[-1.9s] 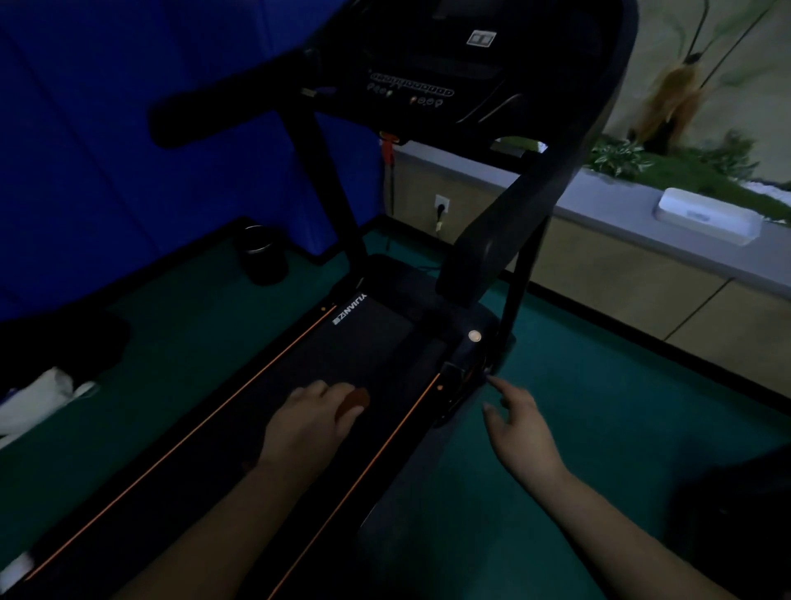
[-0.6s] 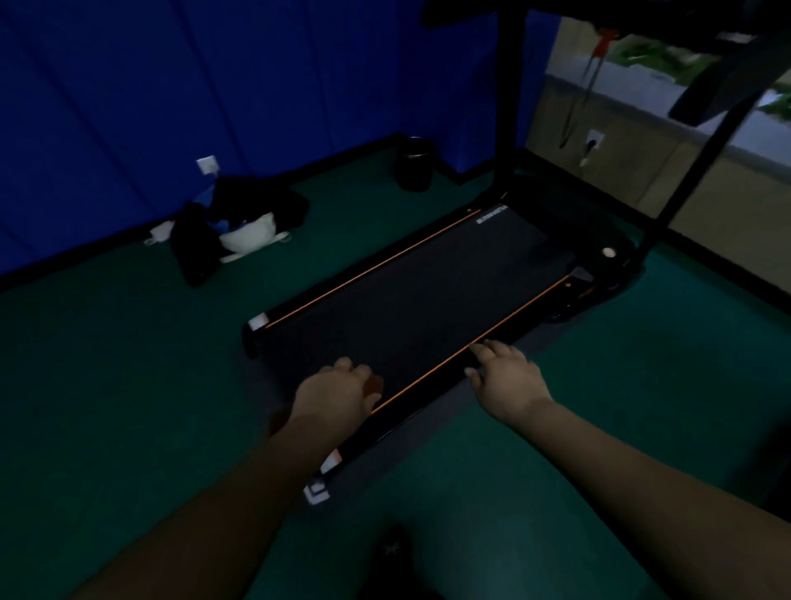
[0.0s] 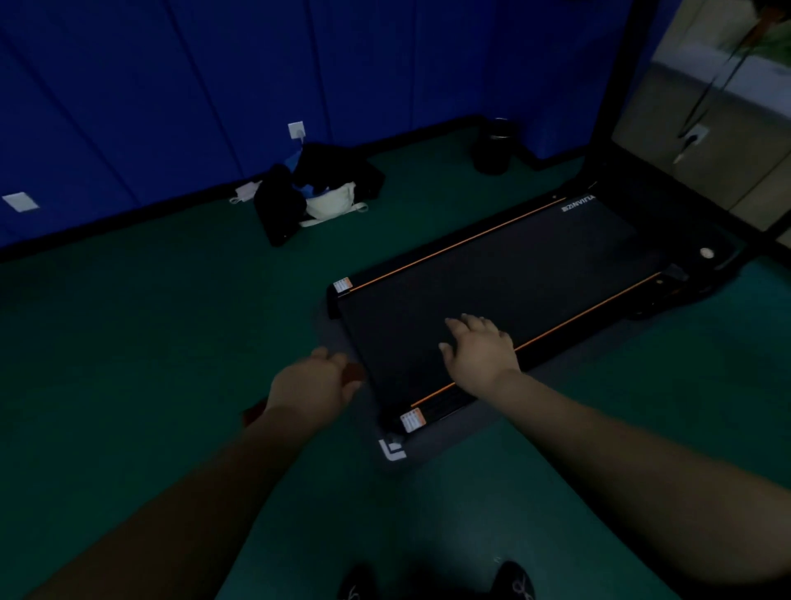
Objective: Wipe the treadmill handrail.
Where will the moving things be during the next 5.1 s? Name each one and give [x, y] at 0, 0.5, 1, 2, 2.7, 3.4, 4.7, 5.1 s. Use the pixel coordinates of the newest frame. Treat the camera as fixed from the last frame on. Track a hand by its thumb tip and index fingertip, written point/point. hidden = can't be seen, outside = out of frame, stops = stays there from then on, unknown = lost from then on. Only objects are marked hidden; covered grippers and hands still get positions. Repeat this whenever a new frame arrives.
reddish-brown cloth: [351, 374] [269, 315] [250, 207] [310, 96] [399, 36] outside outside outside
left hand: [360, 378]/[344, 363] [274, 317]/[266, 306] [251, 207]/[249, 200] [308, 96]/[316, 92] [397, 35]/[405, 33] outside outside outside
right hand: [443, 341]/[450, 314] [359, 295]/[372, 277] [320, 196]/[335, 185] [347, 113]/[367, 109] [420, 57]/[438, 57] outside outside outside

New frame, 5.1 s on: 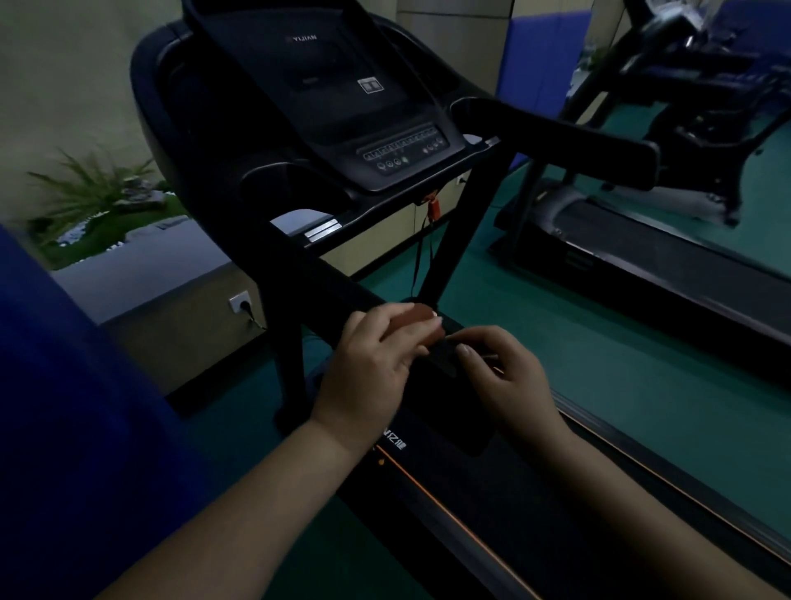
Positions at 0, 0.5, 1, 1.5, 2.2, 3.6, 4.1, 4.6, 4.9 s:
reddish-brown cloth: [417, 319] [355, 283] [309, 254] [291, 239] [324, 257] [488, 375] [419, 328] [343, 286] [378, 331]
left hand: [412, 349]/[435, 320] [338, 311]/[363, 283] [286, 264]/[317, 250] [277, 243]/[303, 233] [322, 278]/[338, 258] [475, 399]/[496, 391] [398, 340]/[431, 322] [345, 306]/[363, 277] [401, 348]/[403, 312]
right hand: [457, 345]/[446, 338] [415, 329]/[412, 323] [375, 305]/[374, 301] [370, 300]/[366, 296] [433, 339]/[425, 331] [465, 453]/[493, 392] [466, 448]/[495, 393] [466, 380]/[470, 351] [442, 340]/[431, 332]

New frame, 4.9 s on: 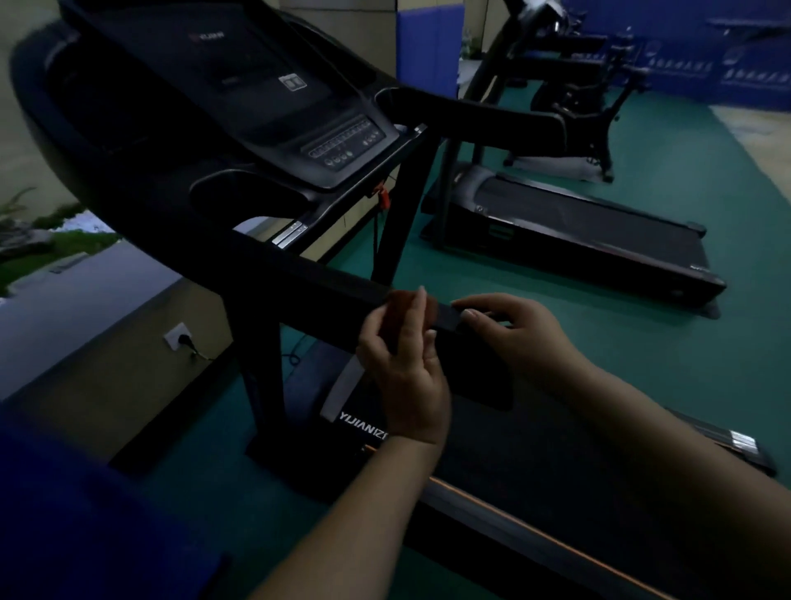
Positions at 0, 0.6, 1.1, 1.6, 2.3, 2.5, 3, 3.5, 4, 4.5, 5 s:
reddish-brown cloth: [404, 314] [406, 318] [336, 302] [273, 284] [203, 231] [173, 187] [328, 146] [344, 208] [351, 230] [327, 265] [340, 264]
left hand: [433, 324]/[422, 291] [413, 328]/[390, 299] [341, 312]/[311, 293] [281, 297]/[254, 278] [199, 242]/[186, 214] [170, 193]/[161, 166] [322, 148]/[321, 133] [329, 185]/[324, 155] [290, 245]/[266, 219] [290, 252]/[260, 227] [292, 251]/[261, 225]
right hand: [461, 310]/[452, 304] [450, 300]/[431, 299] [425, 299]/[407, 290] [363, 284]/[346, 275] [328, 267]/[309, 258] [327, 269]/[306, 257] [339, 140]/[310, 150] [344, 152]/[313, 159] [356, 206]/[335, 193] [334, 267]/[311, 248] [346, 271]/[323, 250]

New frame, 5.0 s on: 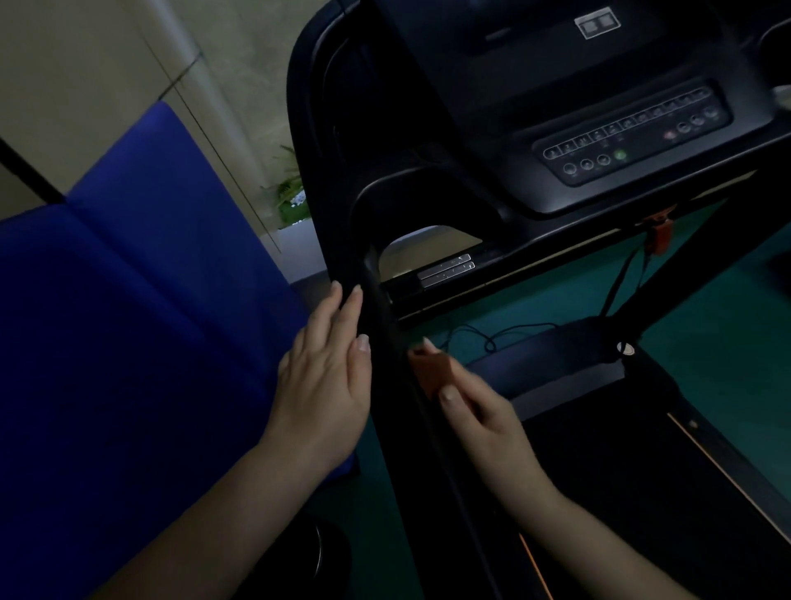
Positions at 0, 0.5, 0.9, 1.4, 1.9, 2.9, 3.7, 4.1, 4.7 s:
reddish-brown cloth: [431, 374] [436, 390] [461, 447] [513, 571] outside [460, 443] [394, 296] [397, 296] [409, 262]
left hand: [362, 336]/[362, 279] [360, 334]/[360, 279] [397, 385]/[373, 316] [425, 454]/[394, 363] [428, 453]/[395, 365] [370, 350]/[361, 287] [375, 340]/[362, 274] [374, 304]/[372, 250] [372, 291]/[387, 257]
right hand: [432, 389]/[419, 342] [440, 406]/[423, 354] [468, 463]/[443, 402] outside/[483, 497] outside [472, 464]/[445, 392] [398, 309]/[388, 277] [400, 304]/[398, 264] [397, 281]/[408, 240]

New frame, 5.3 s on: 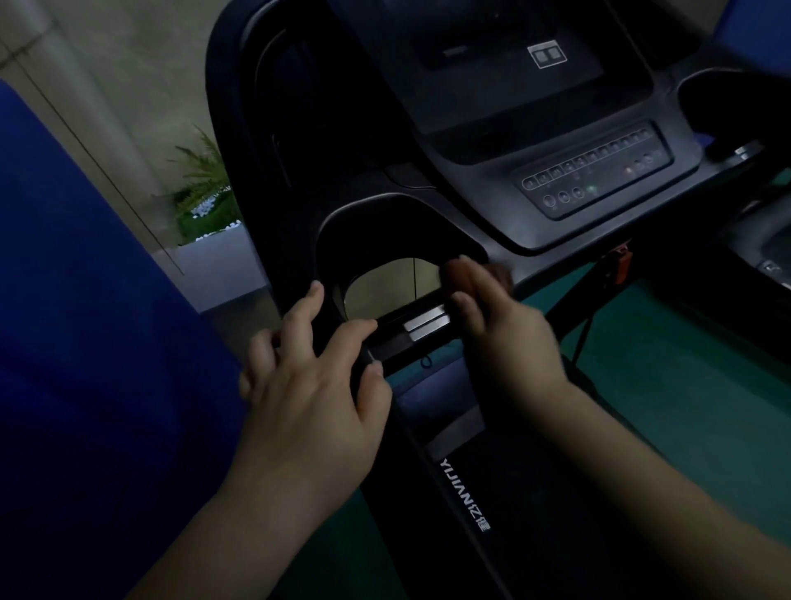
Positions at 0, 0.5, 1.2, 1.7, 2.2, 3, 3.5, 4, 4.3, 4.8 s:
reddish-brown cloth: [470, 282] [413, 312] [492, 273] [524, 259] [516, 263] [473, 269] [438, 275] [295, 251] [297, 298] [331, 362]
left hand: [378, 371]/[381, 321] [380, 370]/[379, 318] [378, 369]/[379, 322] [381, 369]/[381, 321] [378, 369]/[371, 307] [368, 367]/[340, 289] [342, 356]/[299, 289] [374, 432]/[294, 333] [376, 431]/[292, 328] [371, 436]/[328, 351]
right hand: [459, 294]/[464, 253] [396, 329]/[391, 287] [483, 284]/[487, 252] [525, 270]/[535, 230] [504, 277]/[517, 231] [455, 279]/[454, 261] [449, 287]/[441, 239] [296, 265]/[280, 218] [299, 311]/[270, 262] [343, 382]/[302, 337]

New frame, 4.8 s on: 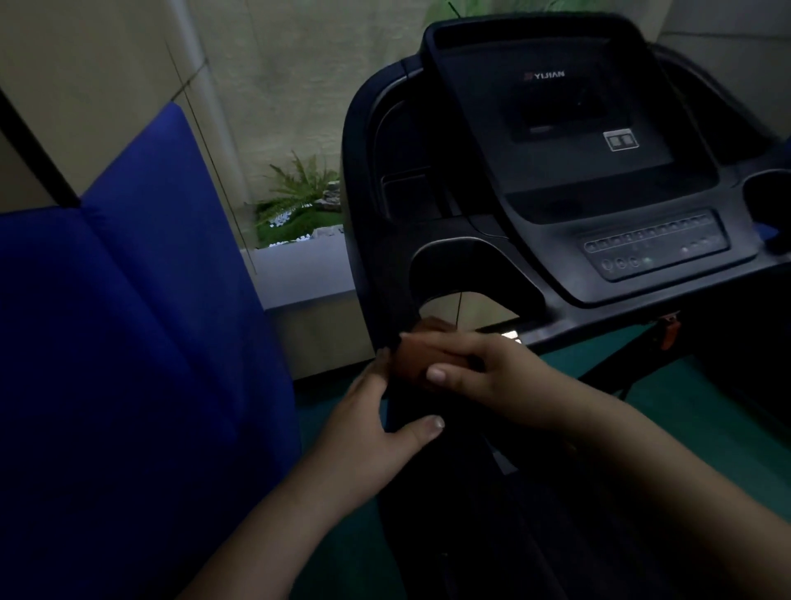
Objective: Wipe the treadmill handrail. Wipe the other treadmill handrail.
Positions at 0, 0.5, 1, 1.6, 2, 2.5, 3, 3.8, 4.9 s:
reddish-brown cloth: [420, 356] [509, 408] [619, 507] outside outside hidden hidden hidden hidden
left hand: [446, 415]/[413, 350] [407, 440]/[390, 384] [389, 532]/[383, 468] outside outside outside unknown
right hand: [427, 373]/[401, 334] [495, 430]/[496, 363] [616, 527]/[623, 457] outside outside unknown

